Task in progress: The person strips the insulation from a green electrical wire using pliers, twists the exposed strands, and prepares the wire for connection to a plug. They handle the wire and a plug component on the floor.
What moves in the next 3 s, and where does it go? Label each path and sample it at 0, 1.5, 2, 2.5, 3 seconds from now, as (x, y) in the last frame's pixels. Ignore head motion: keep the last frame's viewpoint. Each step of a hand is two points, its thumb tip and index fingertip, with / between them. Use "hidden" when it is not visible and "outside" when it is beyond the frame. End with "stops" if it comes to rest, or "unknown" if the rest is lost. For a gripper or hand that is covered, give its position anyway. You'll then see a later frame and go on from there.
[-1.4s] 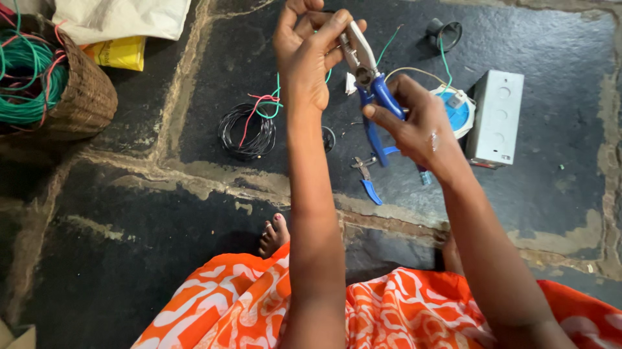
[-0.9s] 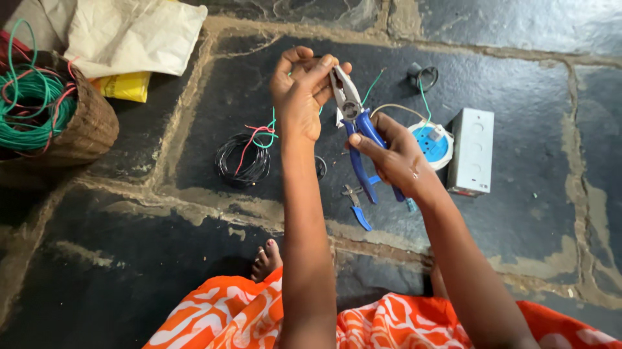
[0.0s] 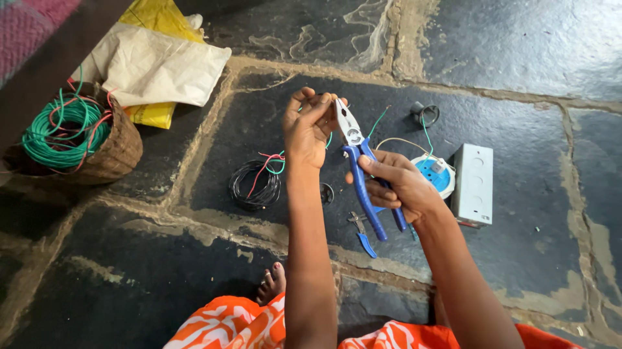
blue-handled combination pliers: (357, 148) (366, 146) (367, 145) (371, 145) (373, 145)
green electrical wire: (279, 156) (283, 148) (284, 146) stops
left hand: (325, 98)/(313, 90) (338, 96)/(325, 90) (340, 96)/(328, 90) (349, 93)/(335, 88) (350, 92)/(337, 88)
right hand: (365, 159)/(357, 176) (359, 164)/(372, 161) (361, 165)/(370, 164) stops

